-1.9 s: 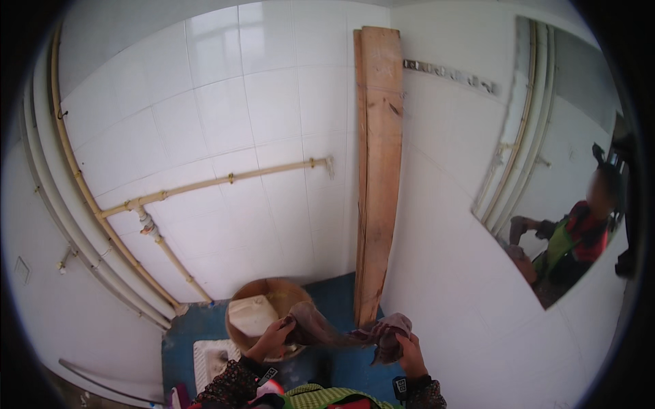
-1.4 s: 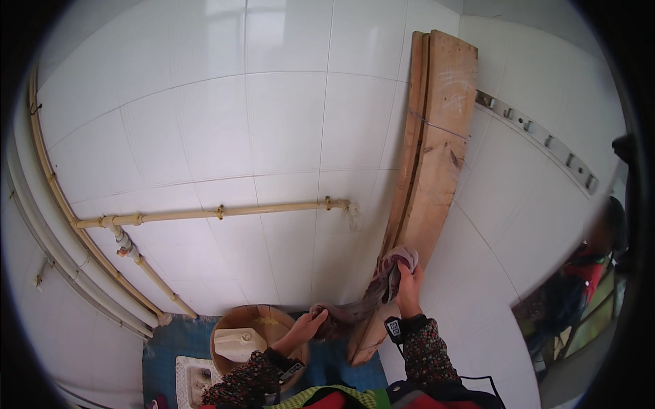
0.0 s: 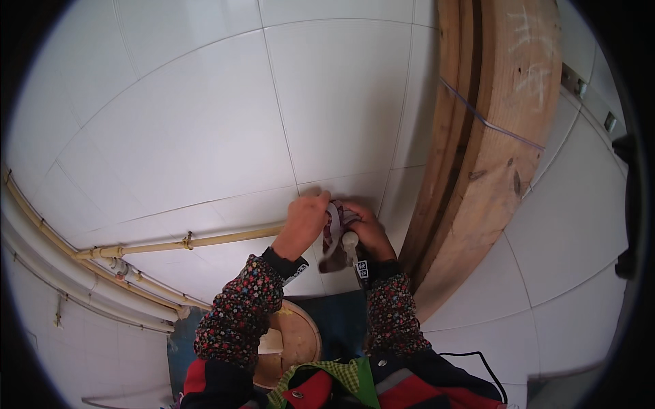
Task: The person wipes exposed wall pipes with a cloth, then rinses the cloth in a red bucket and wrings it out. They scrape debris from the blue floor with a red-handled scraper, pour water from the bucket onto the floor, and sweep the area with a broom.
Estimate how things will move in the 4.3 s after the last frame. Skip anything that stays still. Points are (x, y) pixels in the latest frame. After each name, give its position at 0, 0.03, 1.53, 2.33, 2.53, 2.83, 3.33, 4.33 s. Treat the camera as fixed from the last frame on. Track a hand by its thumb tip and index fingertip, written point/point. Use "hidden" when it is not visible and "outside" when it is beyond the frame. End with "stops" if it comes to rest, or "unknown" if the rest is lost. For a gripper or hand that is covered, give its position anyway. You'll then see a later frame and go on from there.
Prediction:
purple-grey cloth: (336, 231) (336, 227) (331, 264) (340, 267) (316, 278) (266, 284) (345, 257) (351, 256)
left hand: (313, 214)/(323, 197) (317, 215)/(327, 199) (298, 266)/(312, 249) (301, 264)/(313, 244) (262, 276)/(269, 254) (208, 241)/(206, 224) (319, 226)/(315, 213) (340, 258)/(350, 228)
right hand: (349, 221)/(344, 204) (344, 223)/(336, 208) (358, 241)/(361, 226) (365, 259)/(365, 241) (369, 260)/(367, 244) (314, 293)/(304, 279) (374, 292)/(370, 277) (373, 251)/(361, 230)

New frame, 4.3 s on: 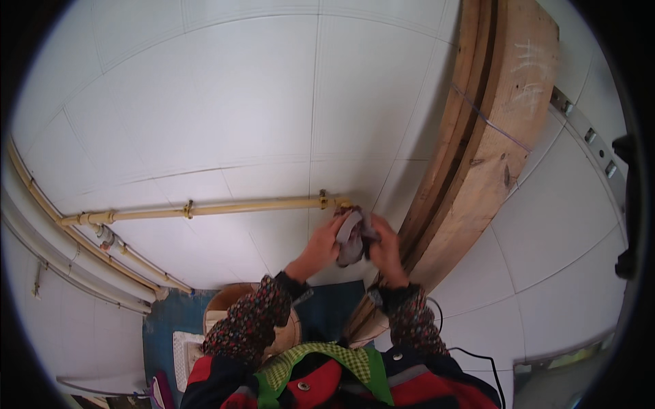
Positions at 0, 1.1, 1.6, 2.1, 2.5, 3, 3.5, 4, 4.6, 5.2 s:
purple-grey cloth: (352, 235) (364, 287) (354, 282) (275, 213) (253, 228) (292, 222) (236, 218) (251, 219) (262, 210) (320, 226)
left hand: (341, 237)/(354, 208) (333, 287)/(342, 262) (333, 297)/(339, 279) (248, 267)/(245, 259) (239, 281)/(239, 276) (260, 285)/(260, 281) (232, 272)/(231, 268) (241, 278)/(240, 271) (266, 269)/(264, 263) (290, 297)/(288, 286)
right hand: (372, 232)/(364, 210) (379, 277)/(371, 260) (355, 285)/(348, 273) (282, 205)/(266, 176) (211, 205)/(210, 203) (252, 204)/(239, 192) (190, 208)/(173, 197) (213, 225)/(196, 223) (227, 202)/(199, 184) (303, 226)/(284, 206)

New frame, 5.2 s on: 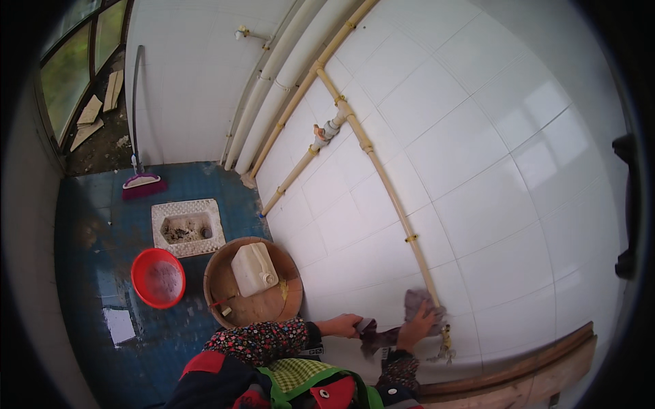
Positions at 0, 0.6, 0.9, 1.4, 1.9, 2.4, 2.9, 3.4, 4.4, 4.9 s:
purple-grey cloth: (399, 329) (239, 334) (211, 325) (179, 295) (164, 287) (164, 287) (165, 291) (151, 278) (158, 294) (153, 285)
left hand: (355, 335)/(362, 330) (212, 345)/(212, 339) (176, 337)/(177, 332) (158, 309)/(159, 299) (148, 317)/(151, 317) (158, 297)/(164, 300) (154, 291)/(160, 295) (158, 288)/(163, 288) (151, 298)/(163, 301) (157, 302)/(162, 298)
right hand: (410, 321)/(424, 303) (268, 333)/(264, 320) (220, 318)/(215, 308) (169, 279)/(165, 277) (182, 292)/(182, 292) (175, 292)/(174, 292) (168, 290)/(170, 288) (153, 290)/(155, 288) (162, 305)/(160, 304) (152, 291)/(154, 293)

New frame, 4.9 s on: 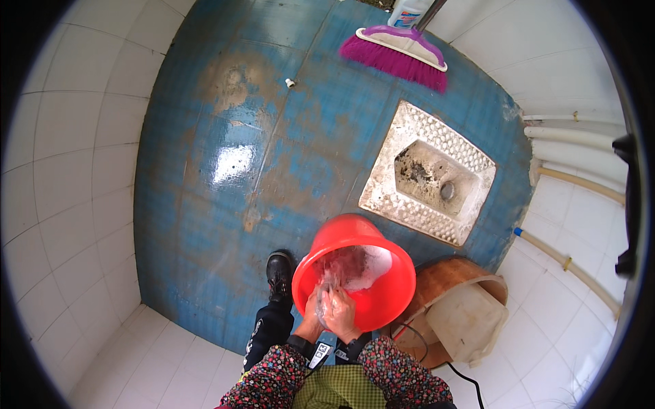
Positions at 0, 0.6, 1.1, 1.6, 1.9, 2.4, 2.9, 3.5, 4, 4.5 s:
purple-grey cloth: (334, 281) (334, 273) (336, 304) (329, 291) (346, 287) (340, 265) (336, 303) (347, 287) (330, 277) (330, 266)
left hand: (316, 282)/(329, 283) (332, 287)/(324, 275) (324, 279)/(346, 284) (320, 279)/(332, 277) (338, 287)/(338, 279) (314, 279)/(309, 275) (325, 281)/(339, 281) (333, 283)/(332, 284) (311, 271)/(324, 269) (333, 287)/(317, 262)
right hand: (324, 292)/(325, 293) (335, 242)/(335, 233) (334, 319)/(335, 307) (326, 293)/(334, 295) (357, 260)/(363, 262) (333, 263)/(343, 251) (327, 329)/(329, 320) (356, 270)/(354, 277) (351, 290)/(355, 261) (321, 283)/(325, 271)

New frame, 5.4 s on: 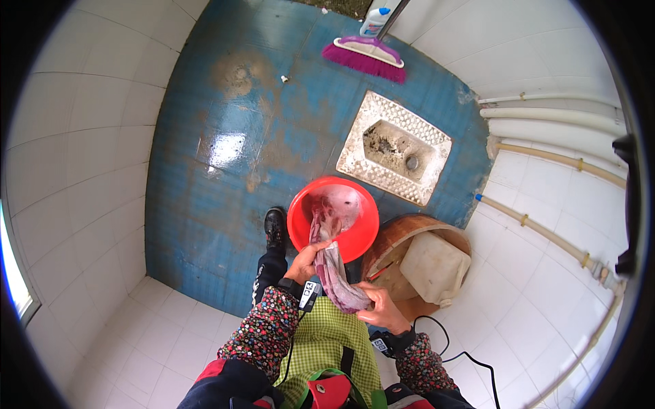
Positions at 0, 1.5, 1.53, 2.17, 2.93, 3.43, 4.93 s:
purple-grey cloth: (333, 266) (180, 168) (175, 166) (191, 173) (278, 317) (229, 219) (213, 222)
left hand: (328, 240)/(334, 239) (209, 216)/(200, 181) (198, 208)/(184, 174) (176, 221)/(196, 191) (269, 298)/(305, 340) (255, 269)/(276, 224) (197, 227)/(207, 233)
right hand: (357, 313)/(347, 294) (157, 133)/(180, 116) (149, 131)/(172, 112) (242, 94)/(234, 75) (293, 314)/(278, 213) (192, 173)/(208, 149) (353, 290)/(351, 288)

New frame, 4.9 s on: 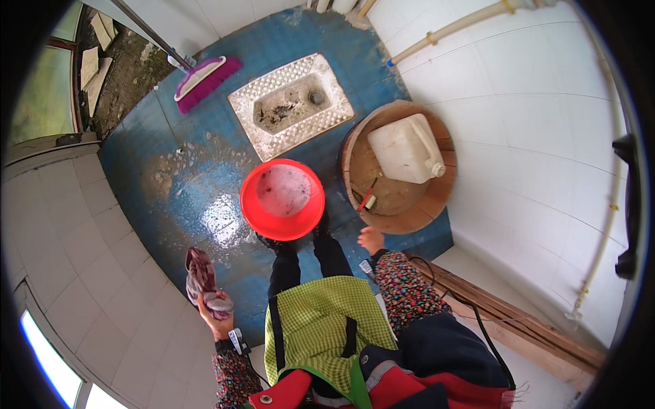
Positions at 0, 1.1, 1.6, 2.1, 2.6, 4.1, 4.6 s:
purple-grey cloth: (205, 282) (224, 278) (192, 279) (189, 272) (187, 271) (190, 271) (191, 266)
red-handled scraper: (366, 195) (332, 220) (251, 254) (216, 210) (230, 216) (235, 234) (243, 224)
left hand: (198, 294)/(208, 291) (220, 293)/(227, 288) (193, 288)/(200, 286) (191, 280)/(198, 279) (188, 279)/(196, 278) (191, 279)/(198, 277) (192, 273)/(202, 273)
right hand: (361, 231)/(359, 231) (340, 249)/(336, 239) (264, 266)/(263, 255) (228, 219)/(224, 209) (242, 231)/(241, 221) (241, 237)/(241, 230) (251, 232)/(252, 225)

